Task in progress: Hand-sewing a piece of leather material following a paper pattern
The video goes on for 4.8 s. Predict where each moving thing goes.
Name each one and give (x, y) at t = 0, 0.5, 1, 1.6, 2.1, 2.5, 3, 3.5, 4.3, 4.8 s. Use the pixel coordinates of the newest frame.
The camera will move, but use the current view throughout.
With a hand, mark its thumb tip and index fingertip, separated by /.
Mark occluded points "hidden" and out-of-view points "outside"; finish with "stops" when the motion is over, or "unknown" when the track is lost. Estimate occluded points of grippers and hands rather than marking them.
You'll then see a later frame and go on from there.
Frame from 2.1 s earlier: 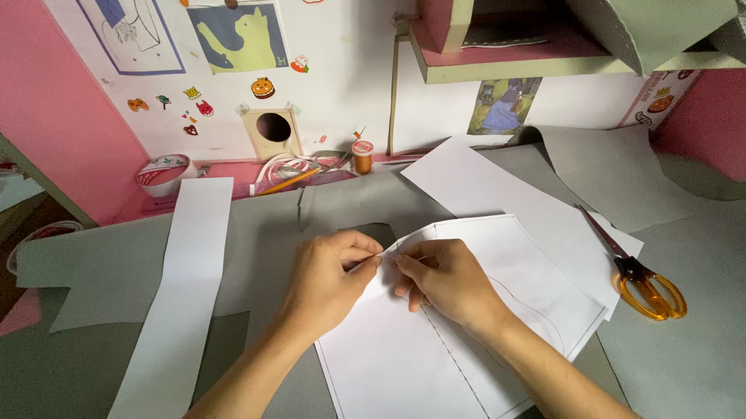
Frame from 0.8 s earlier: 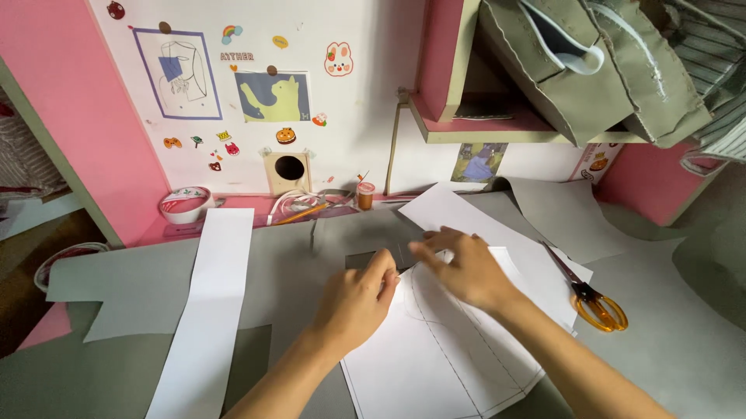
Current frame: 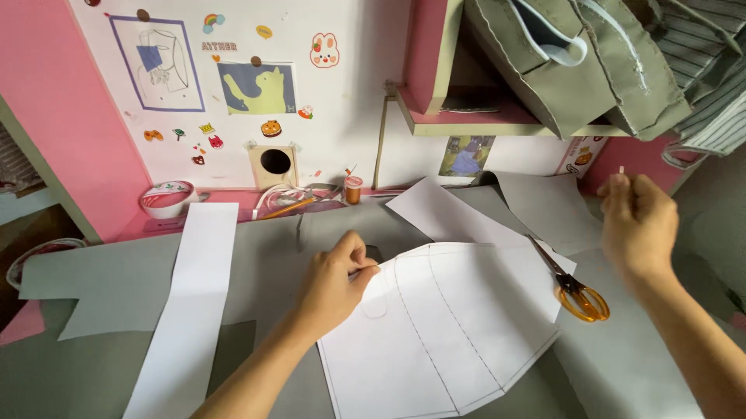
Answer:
sewing needle with orange thread: (621, 171) hidden hidden (393, 256) (382, 269) (381, 272) (380, 273) (385, 269) (421, 230) (411, 256)
left hand: (371, 267)/(352, 264) (364, 267)/(351, 260) (368, 271)/(366, 254) (366, 278)/(364, 272) (373, 272)/(373, 277) (374, 273)/(372, 272) (377, 273)/(370, 266) (378, 275)/(373, 269) (380, 270)/(377, 286) (395, 269)/(397, 279)

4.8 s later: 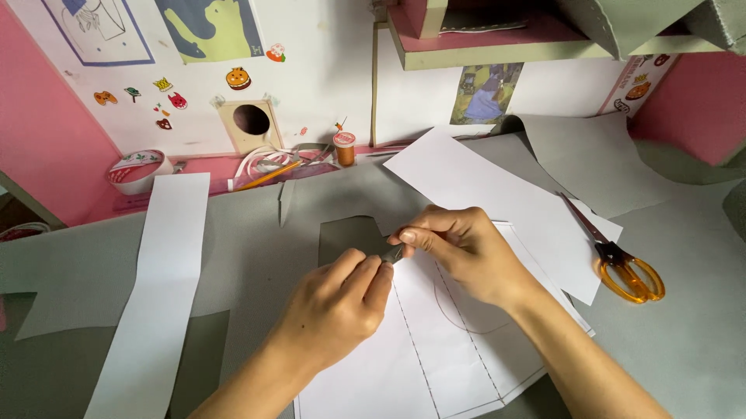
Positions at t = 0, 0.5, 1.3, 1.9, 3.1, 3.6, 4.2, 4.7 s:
sewing needle with orange thread: (396, 246) (394, 247) (394, 249) (395, 247) (391, 249) (386, 260) (385, 257) (373, 259)
left hand: (375, 264)/(378, 277) (377, 261)/(381, 271) (378, 264)/(381, 274) (381, 265)/(381, 276) (381, 269)/(383, 273) (381, 269)/(383, 273) (362, 260)/(371, 276) (357, 253)/(363, 258)
right hand: (404, 234)/(405, 258) (400, 236)/(389, 250) (398, 238)/(393, 252) (400, 234)/(396, 252) (398, 244)/(385, 248) (390, 252)/(384, 254) (387, 248)/(391, 265) (376, 234)/(371, 239)

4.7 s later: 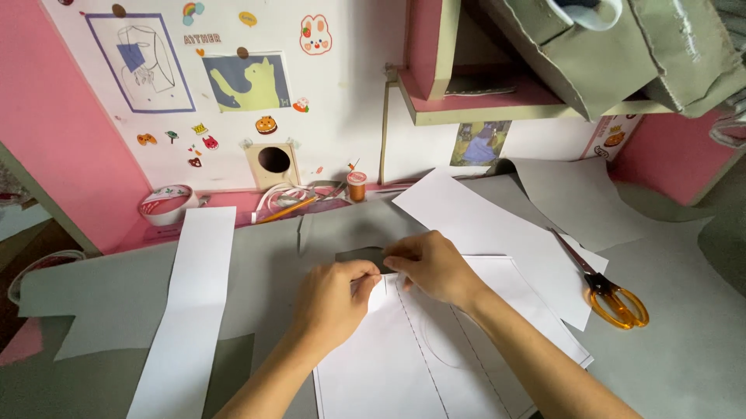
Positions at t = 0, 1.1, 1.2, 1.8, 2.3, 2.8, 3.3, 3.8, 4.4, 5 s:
white paper pattern with dashed lines on leather piece: (437, 355) (430, 340) (428, 342) (432, 333) (425, 344) (433, 350) (433, 342) stops
sewing needle with orange thread: (386, 283) (374, 265) (366, 274) (503, 196) outside (668, 255) (373, 281) (371, 287) stops
left hand: (372, 277)/(377, 282) (360, 281)/(359, 281) (360, 280)/(357, 277) (356, 279)/(355, 276) (359, 284)/(357, 299) (373, 285)/(373, 295) (362, 289)/(363, 285) (363, 291)/(360, 283) (365, 292)/(359, 284) (368, 295)/(361, 284)
right hand: (389, 261)/(383, 265) (385, 285)/(385, 265) (373, 288)/(373, 274) (504, 203)/(499, 204) outside (666, 264)/(660, 270) (382, 284)/(374, 290) (381, 291)/(375, 297) stops

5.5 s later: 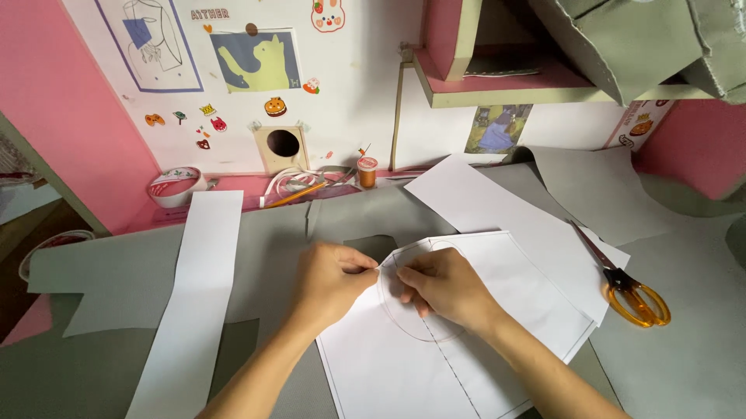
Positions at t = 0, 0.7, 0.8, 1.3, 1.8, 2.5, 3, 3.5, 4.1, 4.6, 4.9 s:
white paper pattern with dashed lines on leather piece: (445, 333) (456, 344) (461, 344) (465, 343) (463, 349) (472, 357) (480, 355) (470, 346) (465, 344) stops
sewing needle with orange thread: (386, 268) (397, 258) (398, 248) (618, 106) outside outside (427, 234) (405, 280) (401, 283) stops
left hand: (382, 274)/(376, 264) (392, 272)/(386, 281) (393, 275)/(394, 276) (398, 279)/(394, 288) (396, 283)/(393, 290) (405, 298)/(405, 290) (409, 277)/(383, 295) (396, 284)/(397, 288) (393, 286)/(396, 285) stops
right hand: (404, 274)/(397, 286) (402, 252)/(398, 271) (412, 240)/(405, 260) (619, 110)/(611, 127) outside outside (429, 235)/(429, 240) (410, 280)/(417, 304) (411, 287)/(412, 311) (412, 288)/(408, 311) (410, 290)/(416, 312)

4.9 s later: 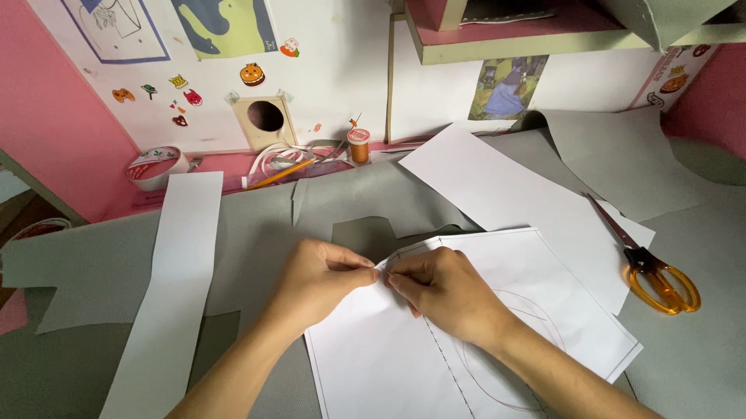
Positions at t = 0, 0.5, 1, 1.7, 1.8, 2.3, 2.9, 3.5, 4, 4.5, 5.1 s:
white paper pattern with dashed lines on leather piece: (456, 340) (458, 340) (444, 315) (451, 317) (451, 317) (453, 318) (455, 323) (457, 331) (451, 343) (449, 355) (447, 336)
sewing needle with orange thread: (385, 274) (384, 271) (449, 199) (402, 245) (402, 248) (403, 248) (403, 252) (391, 257) (389, 274) (376, 275) (412, 224)
left hand: (376, 275)/(380, 272) (374, 277)/(385, 280) (374, 260)/(383, 261) (389, 276)/(392, 278) (388, 275)/(391, 276) (388, 272)/(391, 276) (386, 274)/(391, 278) (359, 272)/(375, 285) (373, 270)/(377, 267) (378, 276)/(375, 264) (371, 276)/(370, 270)
right hand: (396, 279)/(402, 304) (394, 274)/(393, 297) (461, 220)/(460, 212) (410, 245)/(412, 243) (408, 248)/(409, 248) (407, 248)/(409, 251) (407, 242)/(404, 256) (400, 258)/(392, 268) (506, 172)/(503, 145) (383, 277)/(381, 276) (415, 228)/(418, 237)

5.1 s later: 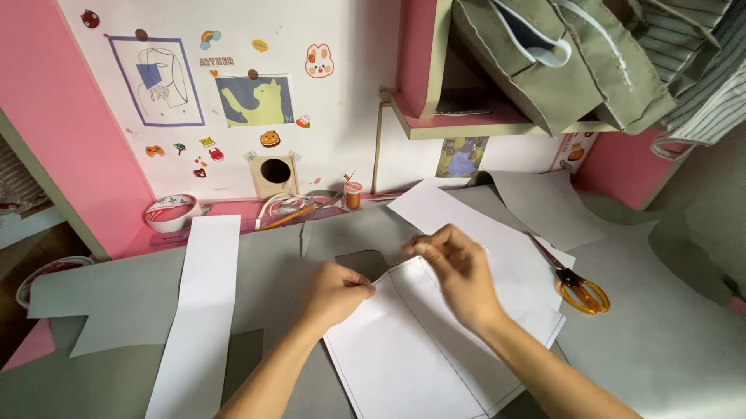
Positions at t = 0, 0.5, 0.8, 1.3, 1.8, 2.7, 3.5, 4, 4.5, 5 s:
white paper pattern with dashed lines on leather piece: (434, 340) (435, 346) (433, 347) (437, 347) (434, 324) (438, 320) (435, 314) (436, 316) stops
sewing needle with orange thread: (410, 243) (668, 240) outside (570, 268) (394, 252) (400, 234) (378, 272) (378, 275) (378, 274) (382, 269)
left hand: (371, 294)/(369, 291) (371, 292)/(369, 296) (373, 295)/(370, 296) (368, 312)/(366, 293) (374, 276)/(372, 275) (371, 280)/(368, 254) (371, 273)/(370, 276) (375, 281)/(369, 275) (371, 280)/(375, 277) (374, 280)/(378, 280)
right hand: (413, 246)/(415, 253) (673, 244)/(682, 262) outside (635, 253)/(615, 238) (395, 256)/(388, 265) (409, 240)/(413, 248) (387, 274)/(385, 293) stops

